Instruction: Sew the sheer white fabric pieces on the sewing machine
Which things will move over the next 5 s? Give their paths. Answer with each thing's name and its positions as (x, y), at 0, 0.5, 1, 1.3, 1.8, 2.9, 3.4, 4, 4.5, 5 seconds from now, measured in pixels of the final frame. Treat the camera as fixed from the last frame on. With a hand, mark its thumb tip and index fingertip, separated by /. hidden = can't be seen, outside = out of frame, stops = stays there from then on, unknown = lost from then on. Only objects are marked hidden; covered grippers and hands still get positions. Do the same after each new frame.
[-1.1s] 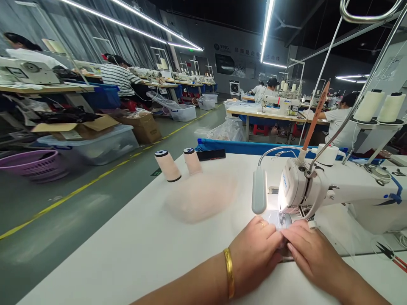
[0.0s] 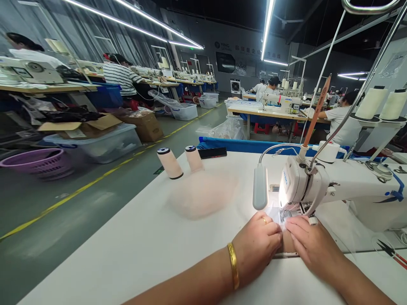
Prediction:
sheer white fabric piece: (283, 222) (283, 216) (274, 221) (255, 256) (217, 272) (190, 210) (163, 240) hidden hidden hidden
left hand: (278, 240)/(282, 246) (277, 226)/(278, 233) (265, 226)/(266, 232) (245, 264)/(242, 264) (205, 271)/(206, 254) (176, 200)/(177, 200) (153, 202)/(132, 189) (265, 264)/(266, 282) (275, 236)/(275, 246) (281, 238)/(281, 247)
right hand: (298, 234)/(283, 230) (296, 229)/(284, 217) (294, 241)/(278, 236) (265, 262)/(261, 245) outside/(242, 278) unknown

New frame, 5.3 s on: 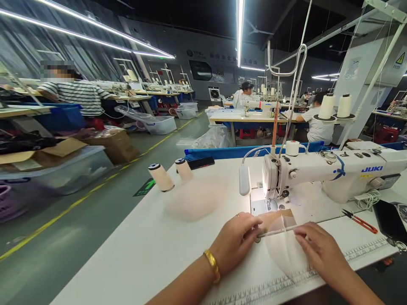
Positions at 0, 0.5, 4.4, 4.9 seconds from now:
sheer white fabric piece: (282, 243) (282, 260) hidden hidden
left hand: (257, 228)/(263, 229) (285, 241)/(283, 252) unknown
right hand: (299, 239)/(292, 238) (290, 246)/(288, 254) unknown

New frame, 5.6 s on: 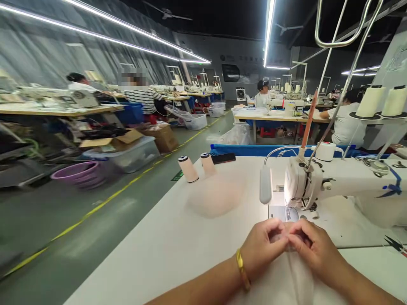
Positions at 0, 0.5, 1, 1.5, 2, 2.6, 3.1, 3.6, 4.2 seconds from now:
sheer white fabric piece: (291, 264) (293, 265) (292, 265) (293, 266) (294, 266) (295, 265) hidden hidden (293, 249)
left hand: (288, 240)/(282, 241) (289, 239)/(281, 241) (290, 238)/(286, 240) (292, 241)/(285, 237) (293, 239)/(284, 240) (285, 236)/(275, 242) (292, 239)/(288, 244) (294, 251)/(285, 252) (288, 238)/(292, 238)

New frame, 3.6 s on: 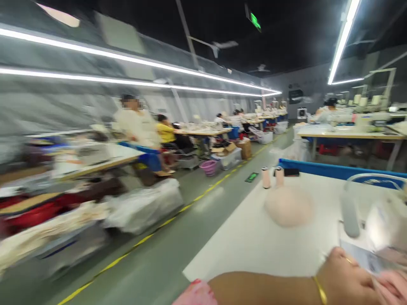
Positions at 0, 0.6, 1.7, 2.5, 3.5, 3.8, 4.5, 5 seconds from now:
sheer white fabric piece: hidden outside (380, 294) (379, 267) (382, 302) (379, 292) (376, 268) (378, 285)
left hand: outside (374, 289)/(380, 292) (367, 280)/(375, 273) (359, 269)/(362, 270) (376, 302)/outside (375, 290)/outside (376, 265)/(376, 280) (366, 286)/(375, 304)
right hand: (348, 263)/(345, 264) (396, 291)/(382, 296) (397, 283)/(378, 274) (398, 266)/(387, 274) outside (394, 296)/outside (391, 273)/(383, 278) outside

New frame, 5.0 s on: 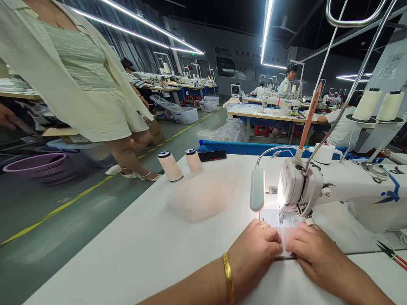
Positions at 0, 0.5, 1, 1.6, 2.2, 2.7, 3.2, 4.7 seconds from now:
sheer white fabric piece: (284, 242) (284, 236) (284, 234) (283, 227) (280, 230) (285, 239) (284, 245) (282, 236)
left hand: (276, 249)/(282, 259) (274, 237)/(280, 245) (273, 240)/(278, 246) (274, 226)/(277, 234) (285, 250)/(273, 227) (282, 255)/(274, 248) (279, 246)/(282, 250) (277, 241)/(276, 248)
right hand: (299, 251)/(292, 262) (301, 243)/(290, 251) (301, 240)/(290, 248) (301, 235)/(286, 232) (301, 232)/(286, 223) (300, 241)/(294, 250) (297, 245)/(291, 255) (292, 249)/(291, 251)

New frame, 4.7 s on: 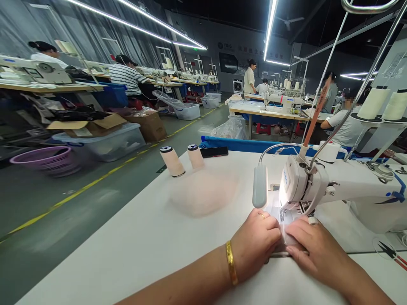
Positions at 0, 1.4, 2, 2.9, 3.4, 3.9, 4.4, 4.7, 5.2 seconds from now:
sheer white fabric piece: (283, 233) (283, 234) (283, 224) (278, 230) (261, 251) (270, 241) (274, 245) (270, 248) (277, 252)
left hand: (278, 238)/(276, 245) (282, 243)/(281, 254) (277, 226)/(280, 233) (272, 239)/(269, 240) (255, 246)/(256, 241) (252, 240)/(255, 236) (270, 250)/(266, 239) (275, 253)/(272, 238) (283, 236)/(270, 238)
right hand: (292, 246)/(292, 248) (289, 245)/(286, 252) (293, 229)/(283, 232) (286, 234)/(282, 243) (262, 266)/(253, 258) (289, 249)/(286, 255) (282, 243)/(292, 252) (286, 239)/(288, 244) (286, 241)/(286, 241)

